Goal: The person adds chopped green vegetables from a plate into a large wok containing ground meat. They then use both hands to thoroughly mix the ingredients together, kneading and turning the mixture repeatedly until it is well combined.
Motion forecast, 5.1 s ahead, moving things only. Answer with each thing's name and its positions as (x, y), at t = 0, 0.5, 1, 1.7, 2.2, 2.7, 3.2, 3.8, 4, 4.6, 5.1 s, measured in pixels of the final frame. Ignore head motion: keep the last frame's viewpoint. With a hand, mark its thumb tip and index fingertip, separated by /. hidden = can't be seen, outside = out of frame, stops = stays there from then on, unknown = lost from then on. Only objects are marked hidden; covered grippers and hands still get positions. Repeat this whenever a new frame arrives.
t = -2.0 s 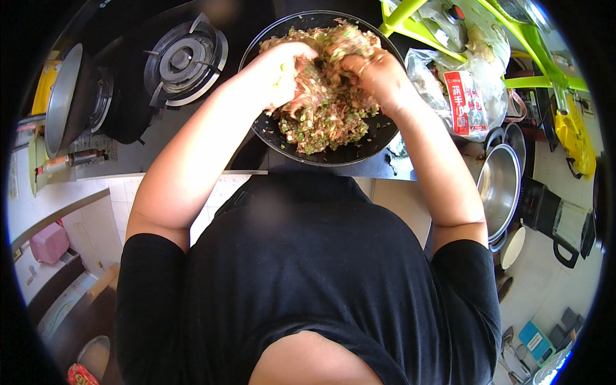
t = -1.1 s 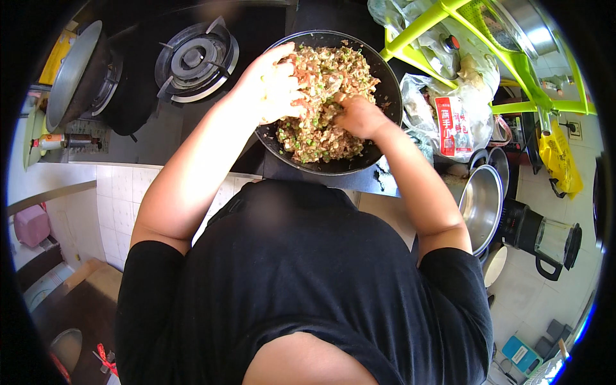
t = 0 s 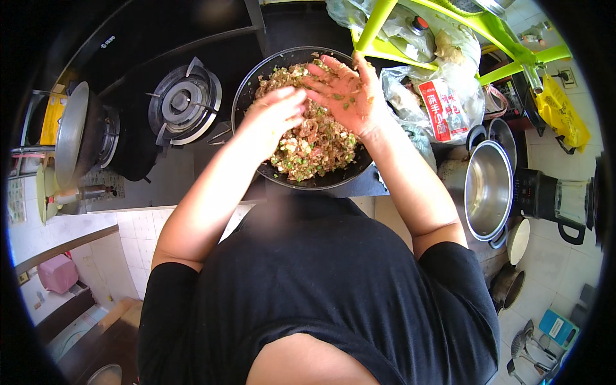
ground meat and chopped green vegetable mixture: (310, 125) (307, 116) (309, 116) (309, 115) (301, 125) (305, 127) (297, 124) (291, 123) (300, 125) stops
left hand: (297, 92)/(302, 91) (301, 88)/(303, 89) (302, 140)/(290, 104) (299, 106)/(291, 82) (291, 146)/(291, 114) (298, 113)/(292, 90) (272, 109)/(271, 96) (243, 80)/(252, 75) (268, 94)/(264, 84) (296, 106)/(287, 85) (282, 120)/(282, 95)
right hand: (359, 54)/(321, 61) (352, 82)/(307, 79) (317, 137)/(320, 103) (306, 150)/(302, 126) (300, 100)/(297, 79) (314, 131)/(311, 116) (283, 104)/(288, 93) (277, 135)/(270, 121) (279, 83)/(272, 79) (301, 118)/(302, 89) (313, 112)/(317, 99)

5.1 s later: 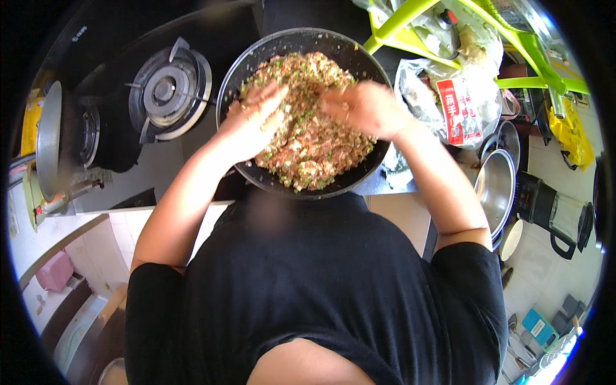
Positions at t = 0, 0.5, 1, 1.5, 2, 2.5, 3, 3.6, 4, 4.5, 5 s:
left hand: (284, 115)/(284, 84) (281, 110)/(271, 80) (298, 149)/(291, 104) (335, 113)/(329, 87) (301, 84)/(303, 78) (320, 83)/(329, 91) (348, 132)/(350, 102) (347, 141)/(358, 101) (321, 116)/(323, 73) (326, 118)/(325, 78) (296, 114)/(302, 69)
right hand: (322, 109)/(325, 90) (300, 114)/(299, 81) (320, 139)/(313, 101) (379, 53)/(313, 36) (373, 84)/(309, 78) (370, 90)/(292, 78) (327, 95)/(294, 90) (373, 68)/(326, 61) (359, 100)/(341, 66) (318, 129)/(292, 104) (358, 119)/(344, 100)

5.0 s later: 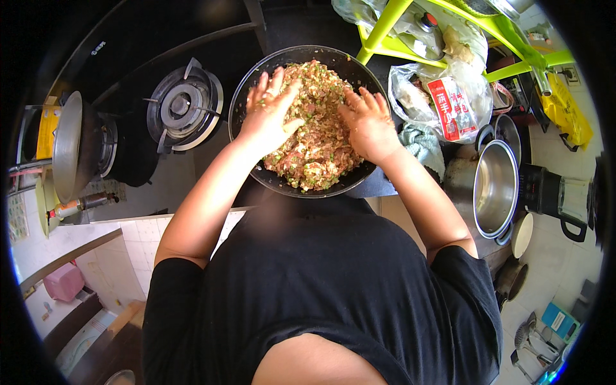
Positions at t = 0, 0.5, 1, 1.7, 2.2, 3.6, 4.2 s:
left hand: (299, 121)/(301, 81) (302, 145)/(311, 117) (298, 143)/(309, 114) (314, 130)/(317, 89) (281, 74)/(305, 78) (263, 98)/(261, 87) (270, 98)/(266, 84)
right hand: (355, 123)/(341, 106) (322, 126)/(300, 102) (318, 131)/(301, 127) (340, 132)/(330, 123) (309, 142)/(297, 120) (287, 112)/(290, 94) (285, 99)/(288, 75)

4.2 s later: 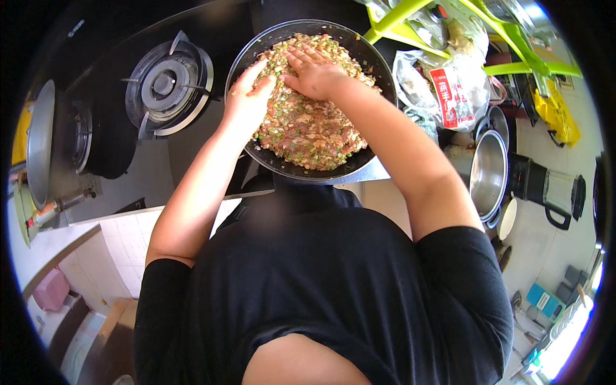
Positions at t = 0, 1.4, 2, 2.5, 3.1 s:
ground meat and chopped green vegetable mixture: (312, 102) (311, 101) (308, 103) (312, 103) (377, 207)
left hand: (273, 76)/(266, 61) (306, 84)/(289, 53) (291, 85)/(282, 54) (297, 122)/(304, 87) (439, 214)/(450, 224)
right hand: (284, 78)/(287, 53) (312, 103)/(337, 74) (313, 83)/(326, 59) (318, 126)/(327, 95) (472, 290)/(470, 267)

